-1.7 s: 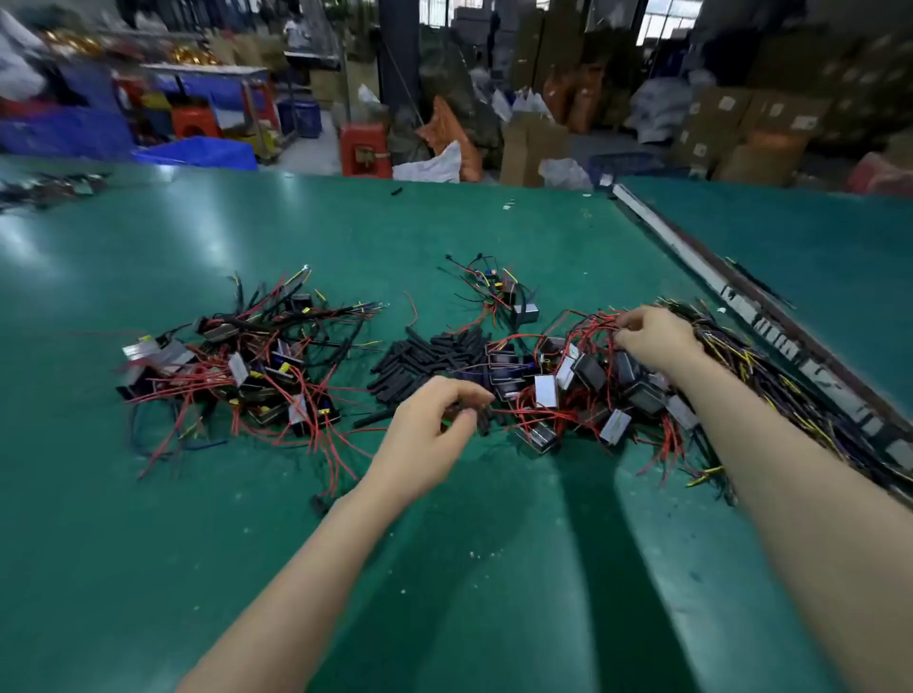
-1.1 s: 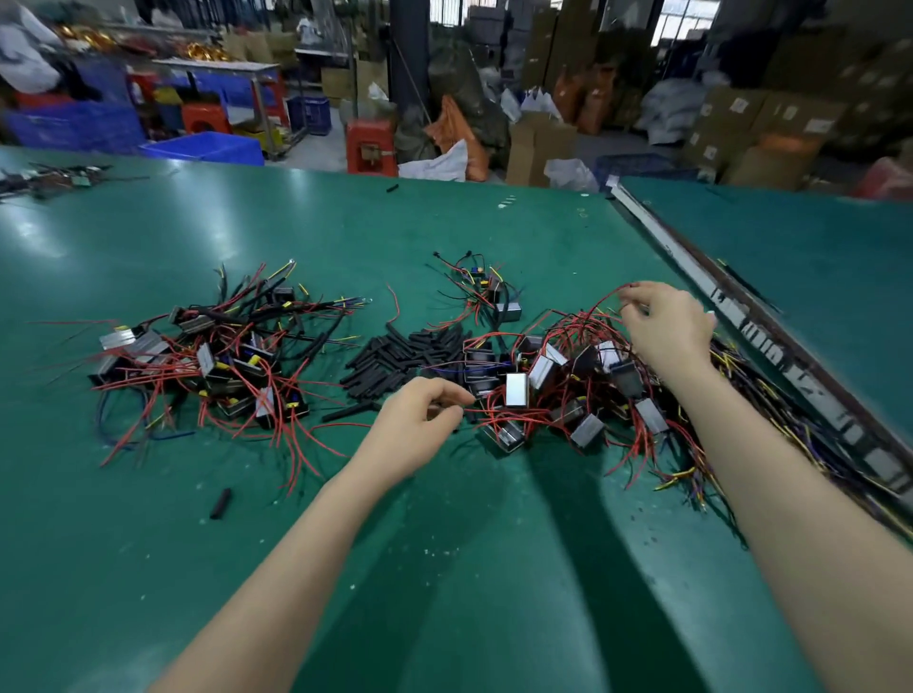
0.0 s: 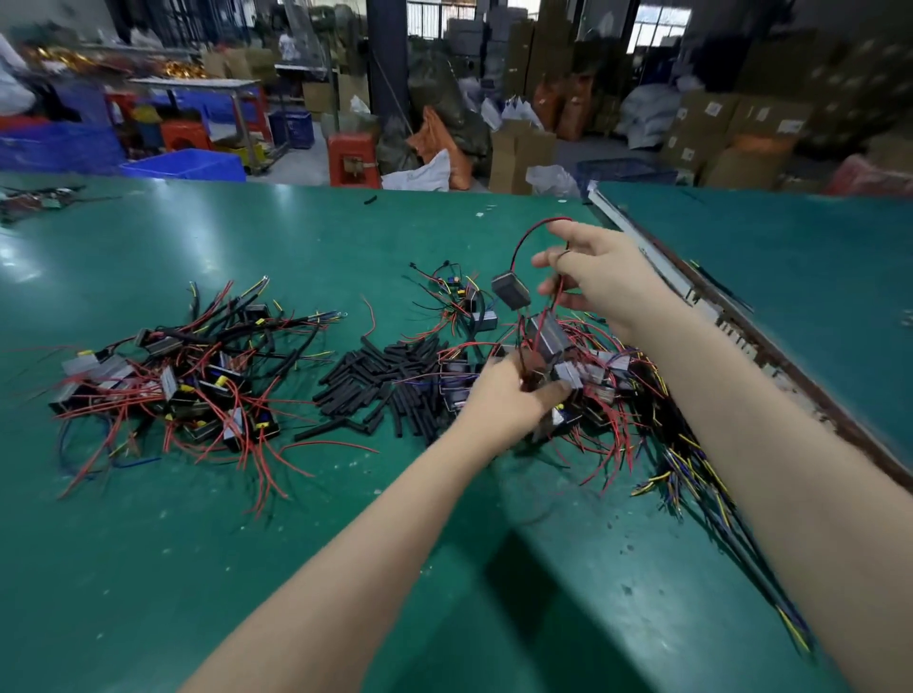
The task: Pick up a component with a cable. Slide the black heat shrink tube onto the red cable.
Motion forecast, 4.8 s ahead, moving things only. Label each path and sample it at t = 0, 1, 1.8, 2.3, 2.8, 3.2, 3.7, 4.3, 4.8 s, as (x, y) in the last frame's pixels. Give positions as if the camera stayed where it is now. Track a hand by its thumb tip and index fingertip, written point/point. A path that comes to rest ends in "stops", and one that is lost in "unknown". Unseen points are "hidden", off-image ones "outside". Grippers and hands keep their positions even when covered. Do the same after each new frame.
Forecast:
grey box component with red and black wires: (545, 337) (627, 296) (406, 541) (397, 519) (401, 502) (367, 548) (365, 585) (364, 585) (341, 596)
black heat shrink tube: hidden hidden hidden hidden hidden hidden hidden (398, 366) (392, 388)
left hand: (568, 380)/(559, 381) (461, 343)/(460, 331) (386, 424)/(392, 414) (342, 412)/(341, 415) (286, 442)/(281, 458) (306, 461)/(315, 448) (355, 457)/(351, 462) (364, 456)/(359, 459) (363, 459)/(368, 454)
right hand: (556, 258)/(549, 225) (572, 186)/(547, 173) (400, 425)/(388, 422) (433, 414)/(422, 404) (493, 441)/(482, 432) (425, 459)/(441, 474) (332, 412)/(325, 400) (390, 386)/(391, 363) (388, 396)/(400, 363)

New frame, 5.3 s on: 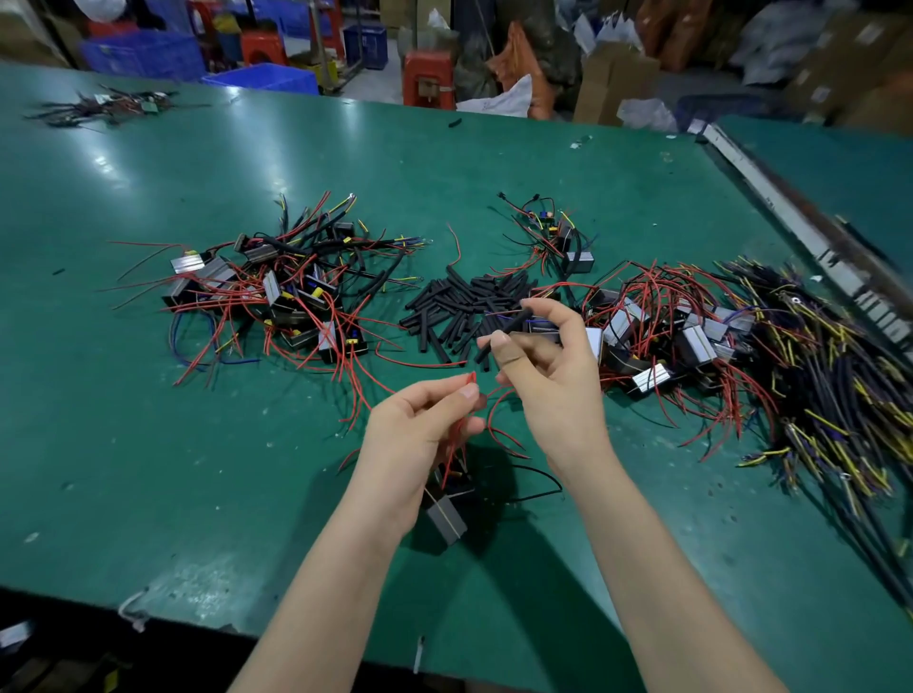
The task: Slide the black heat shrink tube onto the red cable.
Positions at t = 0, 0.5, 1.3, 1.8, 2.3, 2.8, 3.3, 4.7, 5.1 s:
grey box component with red and black wires: (445, 517) (447, 517) (466, 494) (466, 454) (479, 442) (479, 443) (480, 445) (483, 464) (485, 477)
black heat shrink tube: (504, 332) (502, 339) (489, 399) (509, 403) (502, 419) (548, 428) (516, 416) (449, 387) (488, 395)
black heat shrink tube: hidden hidden hidden hidden hidden hidden hidden (627, 353) (589, 392)
left hand: (475, 388)/(479, 382) (484, 390)/(463, 384) (492, 418)/(470, 392) (489, 436)/(485, 432) (509, 436)/(506, 418) (535, 435)/(533, 424) (503, 436)/(502, 429) (458, 375)/(474, 381) (522, 389)/(522, 388)
right hand: (493, 336)/(517, 308) (490, 344)/(511, 306) (490, 379)/(523, 333) (505, 386)/(540, 357) (510, 390)/(523, 374) (550, 378)/(581, 333) (538, 365)/(538, 375) (613, 353)/(608, 362) (580, 383)/(573, 387)

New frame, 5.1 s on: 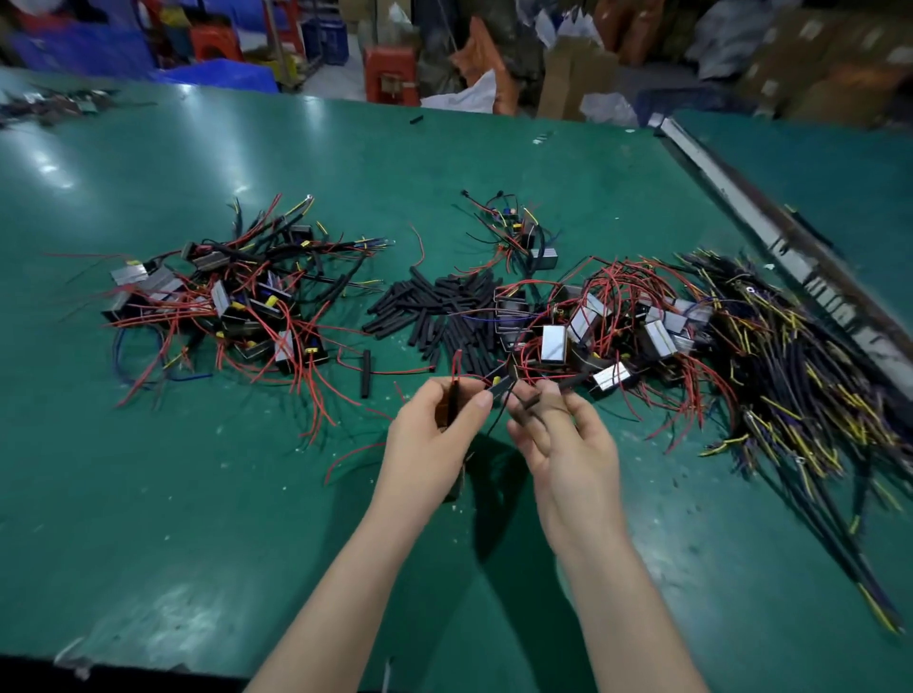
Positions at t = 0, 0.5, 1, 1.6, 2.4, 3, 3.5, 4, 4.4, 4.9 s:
grey box component with red and black wires: (452, 486) (455, 489) (442, 490) (445, 486) (456, 480) (464, 486) (458, 490) (456, 490) (456, 491) (496, 494)
black heat shrink tube: (452, 402) (455, 407) (439, 409) (439, 410) (443, 414) (448, 419) (464, 412) (458, 417) (462, 421) (474, 426)
black heat shrink tube: (553, 393) (542, 387) (530, 379) (547, 377) (533, 357) (528, 374) (509, 394) (493, 417) (495, 428) (520, 438)
left hand: (486, 393)/(486, 392) (488, 385)/(497, 392) (484, 393)/(490, 384) (488, 396)/(493, 386) (498, 404)/(492, 401) (505, 410)/(502, 417) (478, 431)/(474, 415) (475, 426)/(469, 415) (479, 435)/(474, 420) (499, 448)/(495, 433)
right hand: (544, 384)/(537, 388) (543, 377)/(533, 381) (530, 378)/(565, 349) (541, 372)/(575, 371) (522, 362)/(548, 327) (517, 382)/(536, 342) (490, 409)/(523, 364) (462, 441)/(490, 401) (516, 399)/(496, 403) (547, 380)/(530, 385)

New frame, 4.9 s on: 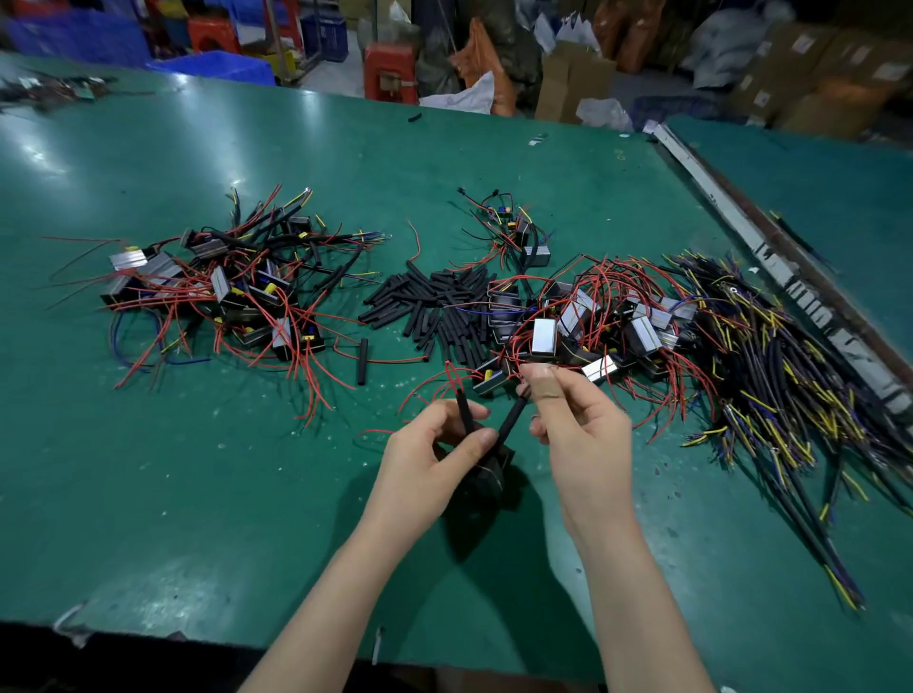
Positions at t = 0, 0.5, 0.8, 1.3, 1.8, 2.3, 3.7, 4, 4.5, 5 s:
grey box component with red and black wires: (485, 476) (482, 489) (475, 489) (446, 489) (434, 497) (445, 498) (481, 518) (483, 520) (508, 505) (508, 502)
black heat shrink tube: (465, 412) (502, 408) (491, 407) (473, 405) (463, 414) (461, 409) (498, 473) (490, 439) (521, 440) (520, 435)
black heat shrink tube: (509, 423) hidden hidden hidden hidden hidden (532, 462) (506, 450) (533, 444) (531, 440)
left hand: (489, 434)/(485, 418) (527, 399)/(514, 365) (538, 406)/(540, 396) (513, 408)/(515, 413) (503, 419)/(508, 427) (504, 411)/(510, 408) (544, 381)/(556, 398) (493, 390)/(497, 427) (530, 371)/(607, 310) (533, 365)/(599, 336)
right hand: (536, 368)/(520, 371) (528, 381)/(529, 368) (537, 388)/(537, 355) (537, 385)/(531, 386) (524, 395)/(523, 401) (524, 389)/(518, 383) (655, 381)/(656, 371) (677, 425)/(669, 414) (565, 326)/(545, 318) (568, 330)/(557, 331)

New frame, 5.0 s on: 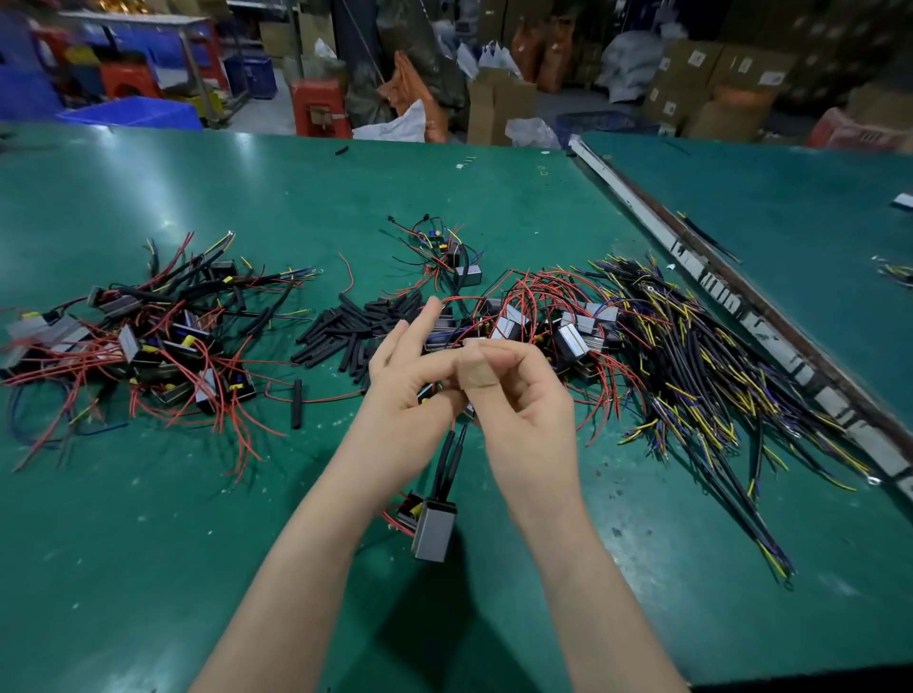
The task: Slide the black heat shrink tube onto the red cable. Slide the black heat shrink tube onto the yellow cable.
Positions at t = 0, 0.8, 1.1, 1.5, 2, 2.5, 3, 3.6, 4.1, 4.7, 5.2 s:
grey box component with red and black wires: (434, 532) (440, 547) (444, 550) (438, 542) (440, 557) (433, 541) hidden hidden (433, 536) (435, 546) (437, 554)
black sleeved cable with yellow and purple wires: hidden (719, 466) (711, 477) (649, 450) (613, 387) (582, 372) (548, 368) (585, 418) (642, 434) (641, 422) (629, 409)
left hand: (454, 387)/(504, 352) (529, 429)/(538, 423) (545, 429)/(538, 435) (488, 411)/(500, 401) (527, 450)/(541, 426) (511, 433)/(522, 416) (508, 461)/(487, 464) (489, 458)/(478, 462) (469, 404)/(477, 406) (540, 447)/(534, 461) (469, 439)/(463, 452)
right hand: (470, 351)/(462, 353) (702, 469)/(716, 453) (699, 486)/(722, 465) (642, 454)/(646, 422) (602, 382)/(614, 372) (567, 369)/(574, 362) (508, 423)/(508, 419) (493, 466)/(521, 455) (581, 425)/(588, 427) (579, 430)/(556, 399) (532, 456)/(561, 441)

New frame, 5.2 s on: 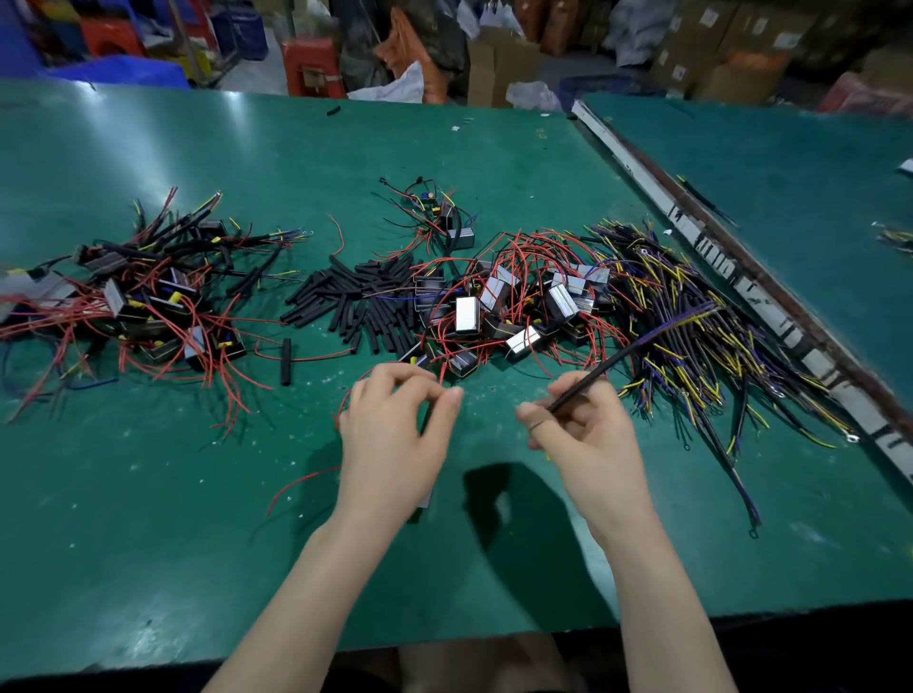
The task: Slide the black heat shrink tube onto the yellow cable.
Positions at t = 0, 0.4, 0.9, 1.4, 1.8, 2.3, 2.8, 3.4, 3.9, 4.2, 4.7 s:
grey box component with red and black wires: (424, 500) hidden hidden hidden hidden (422, 484) (407, 506) (402, 502) (403, 508) (401, 511) (397, 515)
black heat shrink tube: hidden hidden hidden hidden hidden hidden (485, 441) (468, 449) (470, 456) (487, 457) (469, 463)
black sleeved cable with yellow and purple wires: (613, 361) (613, 367) (606, 371) (599, 371) (592, 367) (603, 382) (619, 379) (619, 378) (618, 381) stops
left hand: (456, 392)/(450, 405) (470, 411)/(512, 358) (471, 409)/(507, 357) (475, 429)/(529, 388) (446, 453)/(498, 433) (453, 376)/(444, 369) (493, 410)/(515, 401) (498, 390)/(517, 393) (495, 397)/(497, 392) (492, 408)/(500, 403) (485, 389)/(498, 395)
right hand: (518, 409)/(546, 393) (511, 383)/(544, 377) (508, 388)/(544, 381) (553, 356)/(570, 355) (524, 363)/(546, 358) (517, 386)/(549, 382) (523, 388)/(558, 382) (515, 392)/(548, 383) (511, 396)/(545, 389) (513, 395)/(546, 391) (507, 391)/(549, 384)

